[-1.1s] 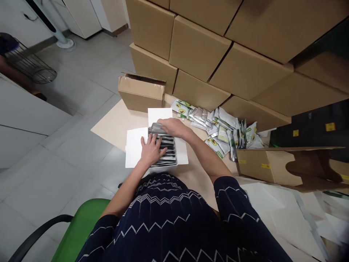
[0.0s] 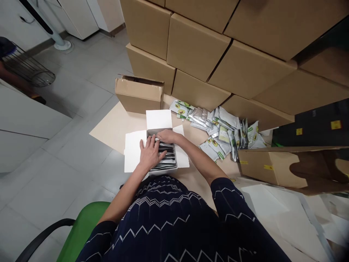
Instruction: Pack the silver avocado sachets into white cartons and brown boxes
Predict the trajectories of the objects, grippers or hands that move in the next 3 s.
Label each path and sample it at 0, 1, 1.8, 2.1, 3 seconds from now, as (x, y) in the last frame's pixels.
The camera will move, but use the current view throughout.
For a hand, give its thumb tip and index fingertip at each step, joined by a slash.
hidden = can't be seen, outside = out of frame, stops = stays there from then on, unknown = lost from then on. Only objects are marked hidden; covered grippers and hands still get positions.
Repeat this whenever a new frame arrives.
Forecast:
silver avocado sachet: (182, 110) (185, 104) (186, 135) (194, 116) (160, 136)
right hand: (157, 139)/(159, 143) (189, 110)/(187, 109) (187, 131)/(188, 132) (199, 119)/(197, 115) (162, 134)/(158, 134)

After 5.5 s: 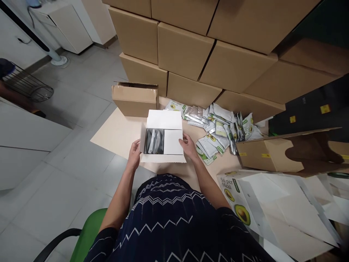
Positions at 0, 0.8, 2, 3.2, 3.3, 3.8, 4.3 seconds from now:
left hand: (143, 145)/(142, 141) (156, 135)/(150, 124) (150, 154)/(152, 143) (152, 150)/(150, 141) (152, 149)/(150, 142) (152, 147)/(150, 142) (154, 146)/(140, 127)
right hand: (179, 139)/(181, 134) (174, 131)/(177, 123) (179, 155)/(176, 143) (180, 153)/(177, 142) (176, 156)/(175, 144) (175, 151)/(175, 146) (178, 144)/(186, 128)

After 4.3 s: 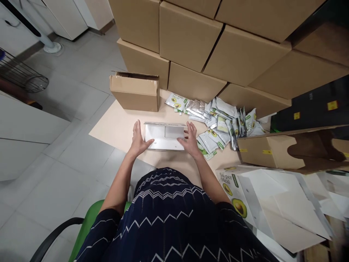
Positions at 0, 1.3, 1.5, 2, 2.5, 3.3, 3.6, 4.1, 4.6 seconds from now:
white Super Meal carton: (165, 137) (140, 122) (131, 114) (130, 105) stops
white Super Meal carton: (262, 202) (262, 202) (262, 202) (262, 202) (272, 198) (206, 153) (179, 141) (169, 135) (168, 129)
left hand: (154, 140)/(139, 120) (131, 128)/(125, 122) (130, 116)/(114, 114) (130, 105)/(114, 100) (136, 119)/(130, 110) (191, 151)/(195, 152) (185, 141)/(181, 143) (153, 156)/(158, 149) (158, 149)/(158, 152)
right hand: (179, 138)/(188, 122) (155, 128)/(154, 120) (145, 117)/(144, 110) (159, 134)/(156, 132) (255, 171)/(262, 172) (206, 176)/(196, 168) (182, 160)/(174, 157) (192, 143)/(184, 133) (198, 143)/(192, 133)

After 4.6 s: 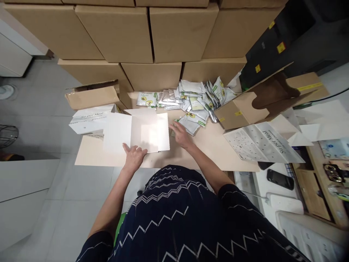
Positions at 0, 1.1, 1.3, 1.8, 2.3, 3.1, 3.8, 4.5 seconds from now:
white Super Meal carton: (145, 131) (151, 141) (152, 141) (156, 140) stops
silver avocado sachet: (189, 125) (190, 125) (188, 128) (205, 114) (156, 152) (165, 158) (165, 158) hidden
silver avocado sachet: hidden hidden hidden (185, 149) (185, 149) (185, 149) (187, 142) (155, 151)
left hand: (143, 153)/(145, 155) (161, 161)/(162, 159) (160, 161)/(161, 160) (160, 160)/(161, 159) (161, 163)/(158, 161) (160, 162)/(159, 155) (160, 161)/(161, 160) (161, 162)/(161, 160)
right hand: (177, 132)/(169, 124) (196, 131)/(193, 126) (196, 130)/(194, 127) (212, 125)/(211, 122) (165, 149)/(163, 150) (163, 145)/(160, 146) (187, 145)/(189, 141) (163, 149)/(160, 148)

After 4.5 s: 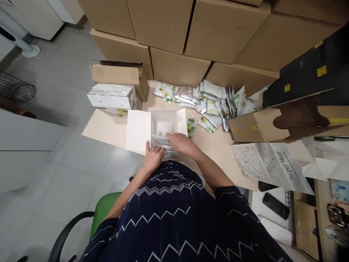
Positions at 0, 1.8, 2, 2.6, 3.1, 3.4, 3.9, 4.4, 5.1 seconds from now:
silver avocado sachet: (162, 141) (171, 146) (171, 146) hidden hidden hidden hidden hidden hidden
silver avocado sachet: (191, 127) (191, 128) (199, 121) (167, 144) (170, 146) (169, 145) (169, 145) (169, 145) hidden
silver avocado sachet: (164, 90) (164, 90) (164, 90) (164, 90) (164, 90) (164, 90) (162, 90) (167, 98) (224, 106)
left hand: (164, 153)/(164, 152) (167, 152)/(169, 148) (167, 152)/(169, 148) (167, 152)/(168, 149) (166, 151)/(165, 138) (166, 151)/(168, 142) stops
right hand: (170, 141)/(167, 140) (190, 126)/(192, 126) (201, 118)/(202, 118) (170, 142)/(167, 142) (170, 146)/(168, 146) (185, 93)/(183, 99) (164, 101)/(167, 89) (172, 104)/(171, 104) (226, 109)/(225, 102)

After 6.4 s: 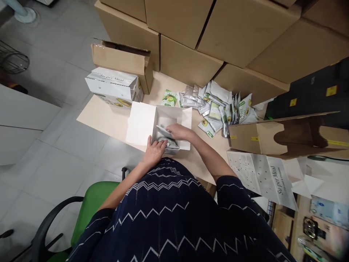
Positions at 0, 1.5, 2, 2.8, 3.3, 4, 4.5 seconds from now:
silver avocado sachet: (170, 98) (170, 96) (182, 88) (166, 135) stops
right hand: (169, 135)/(167, 135) (171, 108)/(167, 105) (189, 87)/(188, 83) (165, 133)/(162, 131) (168, 138)/(164, 138) (187, 106)/(183, 105) (209, 92)/(214, 89)

